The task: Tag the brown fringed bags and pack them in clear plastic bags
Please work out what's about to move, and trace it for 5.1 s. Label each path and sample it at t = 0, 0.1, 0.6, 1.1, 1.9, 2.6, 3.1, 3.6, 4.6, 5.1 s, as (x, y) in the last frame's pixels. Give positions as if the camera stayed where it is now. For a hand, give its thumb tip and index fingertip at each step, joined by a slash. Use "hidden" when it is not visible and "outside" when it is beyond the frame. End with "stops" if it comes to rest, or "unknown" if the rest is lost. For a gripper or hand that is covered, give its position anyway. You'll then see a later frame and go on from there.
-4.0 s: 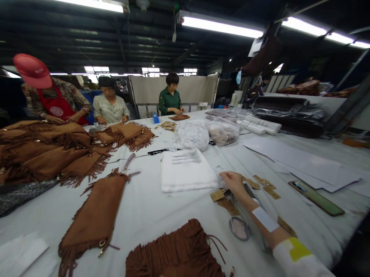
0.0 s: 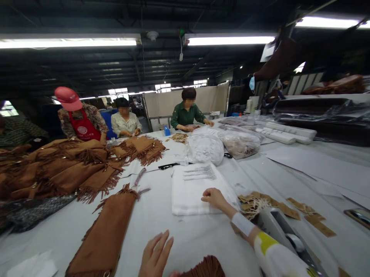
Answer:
clear plastic bag: (199, 189) (199, 187) (199, 188) (195, 189) (196, 186) (190, 185) (163, 222) (163, 237) (171, 270) outside
left hand: (176, 254)/(177, 231) (186, 239)/(187, 216) (193, 212)/(190, 199) (190, 183)/(185, 179) (185, 183)/(185, 179) (159, 182)/(157, 185) (124, 218)/(129, 219) outside outside unknown
right hand: (204, 199)/(204, 199) (202, 200)/(201, 196) (201, 186)/(202, 190) (200, 176)/(201, 179) (205, 175)/(205, 178) (221, 182)/(222, 183) (200, 203)/(207, 212) (211, 253)/(213, 256) outside outside

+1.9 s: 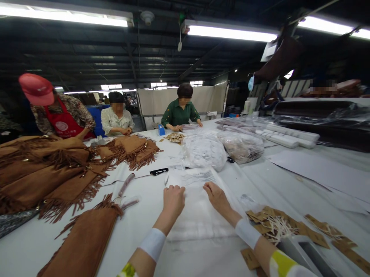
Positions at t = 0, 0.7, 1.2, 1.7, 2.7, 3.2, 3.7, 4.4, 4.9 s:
clear plastic bag: (195, 200) (189, 202) (149, 275) outside outside outside outside outside outside
left hand: (181, 196)/(182, 190) (146, 198)/(144, 202) (84, 268)/(92, 268) outside outside unknown
right hand: (206, 186)/(206, 190) (229, 198)/(230, 199) (206, 239)/(216, 252) outside outside outside outside outside outside

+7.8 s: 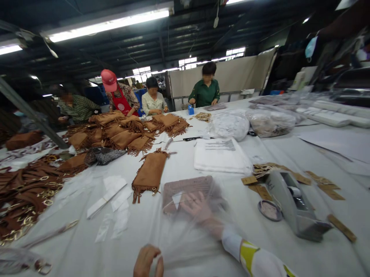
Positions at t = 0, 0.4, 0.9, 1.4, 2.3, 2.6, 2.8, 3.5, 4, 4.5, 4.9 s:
brown fringed bag with tag: (190, 196) (193, 197) (198, 199) stops
clear plastic bag: (190, 219) (199, 215) (201, 218) (200, 216) (203, 215) (203, 217) (203, 218) (200, 225) (203, 240) (205, 229) (204, 224)
right hand: (189, 212)/(182, 204) (225, 240)/(224, 222) (254, 244)/(253, 228) (253, 239)/(245, 234) (257, 248)/(253, 243) (257, 248)/(253, 247) (258, 259)/(254, 257) (246, 246)/(233, 237) outside/(248, 276) (245, 227)/(248, 240) (244, 220)/(243, 230)

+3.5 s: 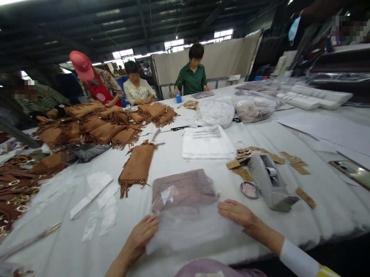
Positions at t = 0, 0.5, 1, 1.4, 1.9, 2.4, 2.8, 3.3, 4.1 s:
brown fringed bag with tag: (183, 192) (183, 192) (183, 192) (183, 192) (183, 192) (186, 200) (187, 202) (190, 207) (191, 204)
clear plastic bag: (187, 211) (190, 224) (191, 214) (190, 210) (189, 207) (188, 208) (187, 211) (188, 214) (190, 211)
left hand: (149, 234)/(161, 229) (154, 273)/(163, 260) (153, 222)/(154, 233) (150, 216)/(153, 217) (152, 207)/(154, 211) (158, 207)/(158, 200) (207, 228)/(203, 205) (202, 225)/(205, 208) (202, 226)/(204, 209)
right hand: (228, 224)/(217, 217) (242, 254)/(229, 248) (227, 208)/(230, 219) (226, 202)/(226, 209) (224, 200)/(224, 206) (221, 201)/(222, 205) (223, 199)/(226, 205) (293, 196)/(291, 194) (302, 209)/(295, 214)

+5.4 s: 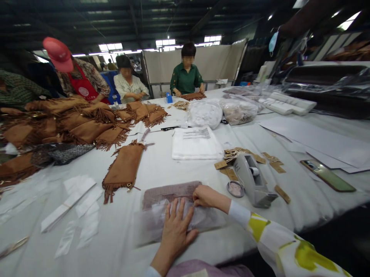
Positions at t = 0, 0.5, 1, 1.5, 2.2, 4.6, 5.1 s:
piece of clear tape: hidden hidden hidden hidden hidden (268, 188) (273, 206)
left hand: (194, 228)/(193, 207) (192, 227)/(191, 207) (186, 214)/(183, 213) (190, 211)/(187, 208) (194, 213)/(190, 207) unknown
right hand: (195, 202)/(195, 203) (199, 205)/(198, 206) (201, 206)/(199, 208) (199, 207)/(198, 209) (198, 203)/(195, 198) (272, 188)/(269, 194) (277, 203)/(273, 205)

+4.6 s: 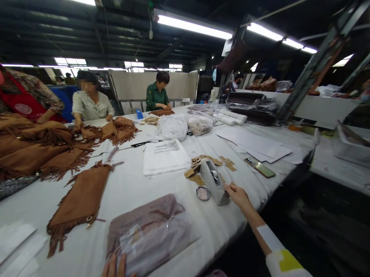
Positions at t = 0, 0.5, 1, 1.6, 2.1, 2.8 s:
clear plastic bag: hidden hidden (153, 230) (147, 235) (147, 232) (151, 231)
piece of clear tape: (223, 185) (227, 199) (212, 204) (106, 255) (110, 249) hidden
right hand: (225, 184)/(224, 189) (229, 195)/(228, 198) (212, 207)/(214, 208) (112, 250)/(116, 252) (115, 249)/(114, 247) (180, 200)/(183, 196)

